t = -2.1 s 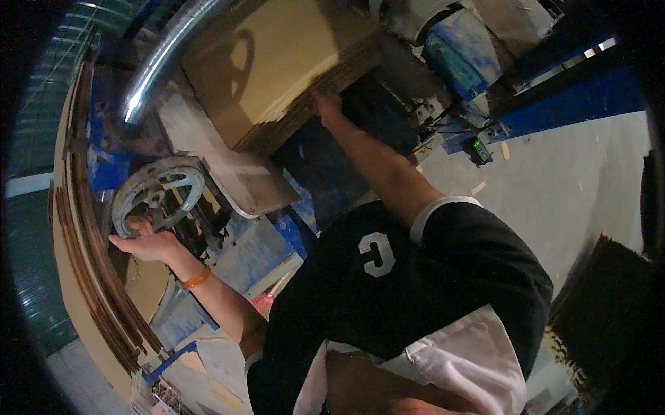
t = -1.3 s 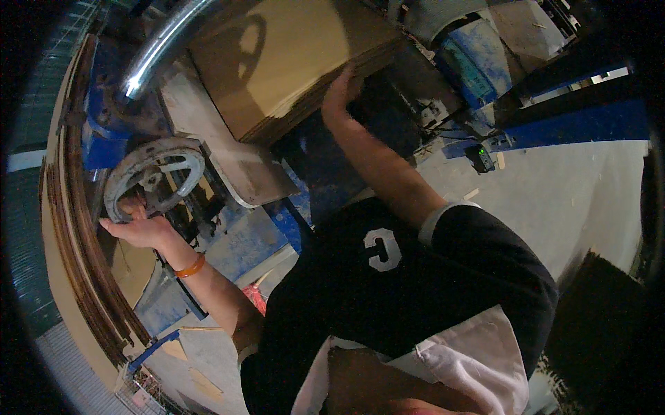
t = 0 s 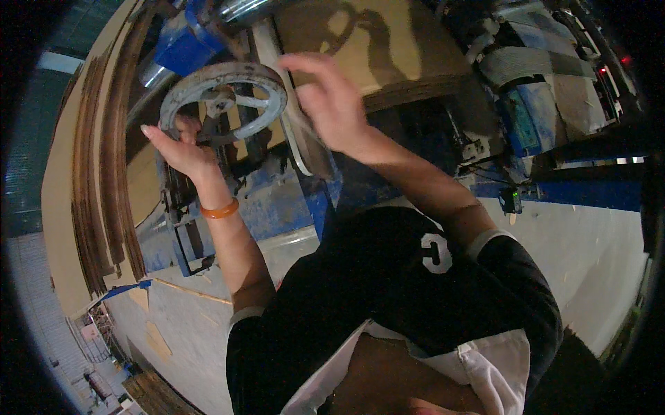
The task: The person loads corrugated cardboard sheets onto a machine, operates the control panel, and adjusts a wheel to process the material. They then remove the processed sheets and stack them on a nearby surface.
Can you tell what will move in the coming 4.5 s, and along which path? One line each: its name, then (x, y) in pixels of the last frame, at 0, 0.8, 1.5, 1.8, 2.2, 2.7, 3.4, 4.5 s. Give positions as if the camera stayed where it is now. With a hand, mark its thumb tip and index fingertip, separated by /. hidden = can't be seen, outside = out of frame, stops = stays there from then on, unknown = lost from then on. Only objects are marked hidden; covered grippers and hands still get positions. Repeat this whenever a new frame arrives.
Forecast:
left hand: (143, 130)/(165, 111) (156, 131)/(177, 112) (160, 128)/(180, 110) (154, 121)/(177, 105) (144, 116)/(172, 106) (143, 120)/(168, 105) (142, 2)/(145, 20) (135, 7)/(151, 4)
right hand: (316, 79)/(311, 57) (224, 87)/(249, 72) (222, 83)/(241, 65) (222, 85)/(237, 70) (213, 91)/(232, 71) (214, 90)/(235, 72) outside (371, 148)/(366, 144)

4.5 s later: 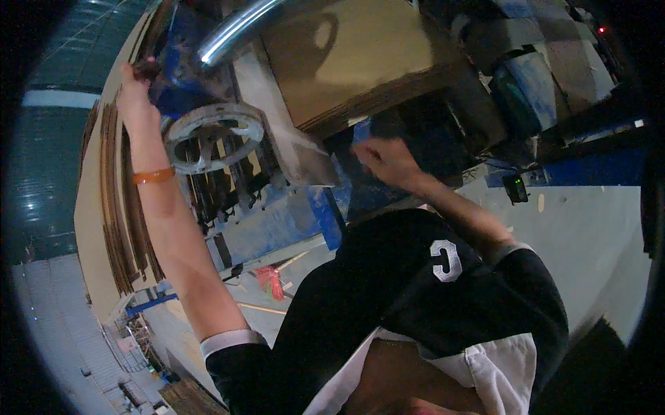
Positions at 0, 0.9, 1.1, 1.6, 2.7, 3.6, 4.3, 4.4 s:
left hand: (127, 64)/(141, 58) (143, 129)/(122, 111) (177, 146)/(154, 125) (209, 162)/(193, 144) (211, 212)/(194, 197) (182, 287)/(182, 266) (225, 336)/(221, 326) (228, 331)/(225, 321)
right hand: (359, 152)/(355, 149) (409, 199)/(407, 196) (414, 197)/(410, 196) (418, 195)/(415, 194) (420, 194)/(418, 192) (375, 191)/(370, 199) (79, 239)/(87, 214) (87, 255)/(95, 231)

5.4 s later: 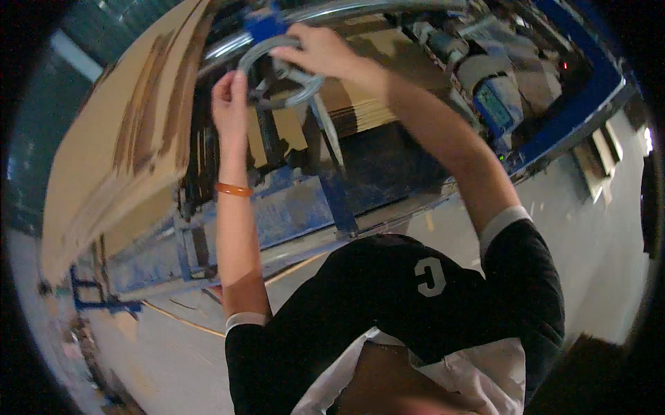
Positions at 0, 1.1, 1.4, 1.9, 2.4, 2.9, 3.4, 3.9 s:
left hand: (239, 75)/(236, 77) (248, 53)/(246, 78) (250, 53)/(248, 77) (242, 61)/(245, 70) (228, 99)/(244, 93) (216, 95)/(243, 86) stops
right hand: (274, 55)/(286, 38) (266, 63)/(289, 51) (269, 62)/(292, 53) (275, 61)/(288, 54) (285, 55)/(294, 50) (265, 59)/(285, 56) (270, 57)/(286, 57) (271, 58)/(282, 53)

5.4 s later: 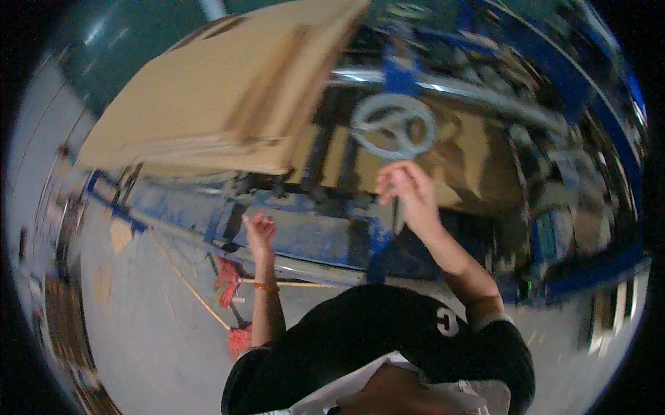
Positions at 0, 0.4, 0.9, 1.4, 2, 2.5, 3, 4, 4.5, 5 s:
bundle of folded cardboard sheets: (203, 93) (203, 93) (203, 93) (186, 76) (196, 73) (234, 138) (246, 184) (546, 298) (572, 385) hidden
left hand: (245, 218)/(264, 215) (240, 249)/(256, 245) (181, 223)/(191, 223) (143, 133)/(140, 130) (119, 127)/(127, 125) (127, 248)/(131, 230) (234, 299)/(239, 286) (469, 311)/(473, 282) (579, 348)/(575, 345) (603, 347)/(601, 345)
right hand: (391, 169)/(383, 171) (294, 56)/(303, 68) (222, 81)/(232, 54) (199, 74)/(216, 57) (221, 91)/(228, 80) (305, 106)/(293, 112) (344, 332)/(349, 286) outside/(469, 413) outside outside

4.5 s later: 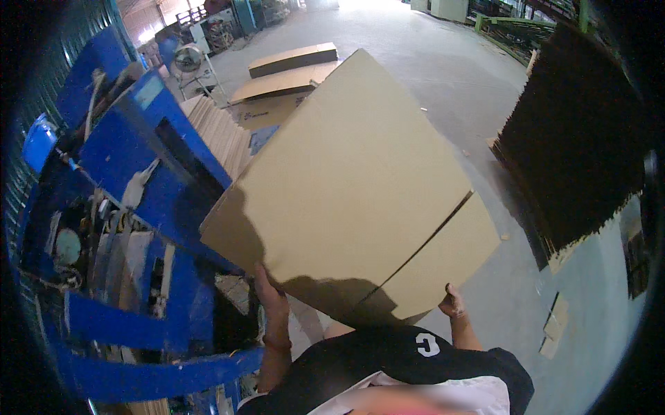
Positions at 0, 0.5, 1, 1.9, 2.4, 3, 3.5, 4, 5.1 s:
bundle of folded cardboard sheets: (353, 192) (356, 116) (362, 67) (269, 40) (209, 58) (168, 87) (135, 118) (119, 138) (130, 133)
left hand: (254, 267)/(262, 258) (299, 148)/(300, 149) (323, 86)/(320, 82) (260, 53)/(256, 55) (230, 65)/(227, 68) (193, 78)/(184, 89) (174, 94)/(170, 106) (161, 105)/(157, 116) (154, 123)/(144, 133)
right hand: (450, 286)/(439, 281) (446, 203)/(440, 204) (436, 138)/(430, 136) (333, 49)/(331, 52) (247, 51)/(243, 57) (188, 78)/(184, 84) (158, 98)/(154, 103) (137, 109)/(135, 115) (138, 127)/(134, 128)

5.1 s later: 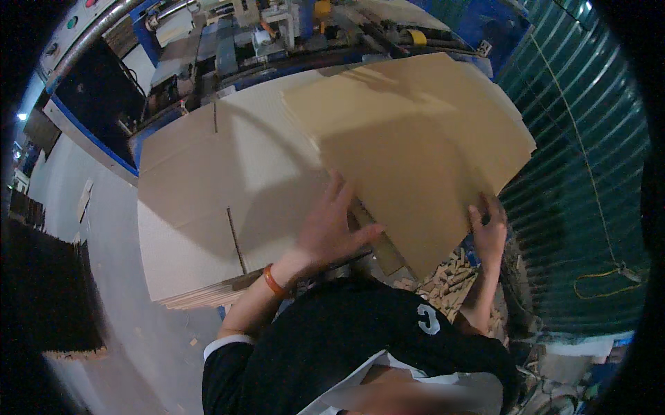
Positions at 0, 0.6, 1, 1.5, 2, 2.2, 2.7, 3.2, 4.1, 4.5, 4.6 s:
bundle of folded cardboard sheets: (416, 145) (448, 164) stops
slotted cardboard box blank: hidden (357, 130) (356, 143) (342, 129) (332, 136) (321, 122) (317, 112) (329, 122) (311, 87) (315, 52) (326, 37)
left hand: (370, 226)/(347, 175) (348, 211)/(333, 155) (269, 214)/(265, 210) (154, 220)/(145, 210) (167, 203)/(164, 187) (201, 177)/(200, 150) (209, 182)/(213, 145) (220, 220)/(227, 183) (237, 143)/(247, 117) (251, 109)/(247, 88) (312, 153)/(312, 121)
right hand: (476, 208)/(487, 196) (410, 230)/(399, 203) (384, 262)/(381, 248) (484, 193)/(489, 152) (431, 171)/(416, 153) (405, 151)/(389, 132) (402, 141)/(385, 123) (424, 167)/(404, 153) (371, 121)/(362, 95) (354, 96)/(348, 83) (369, 118)/(362, 103)

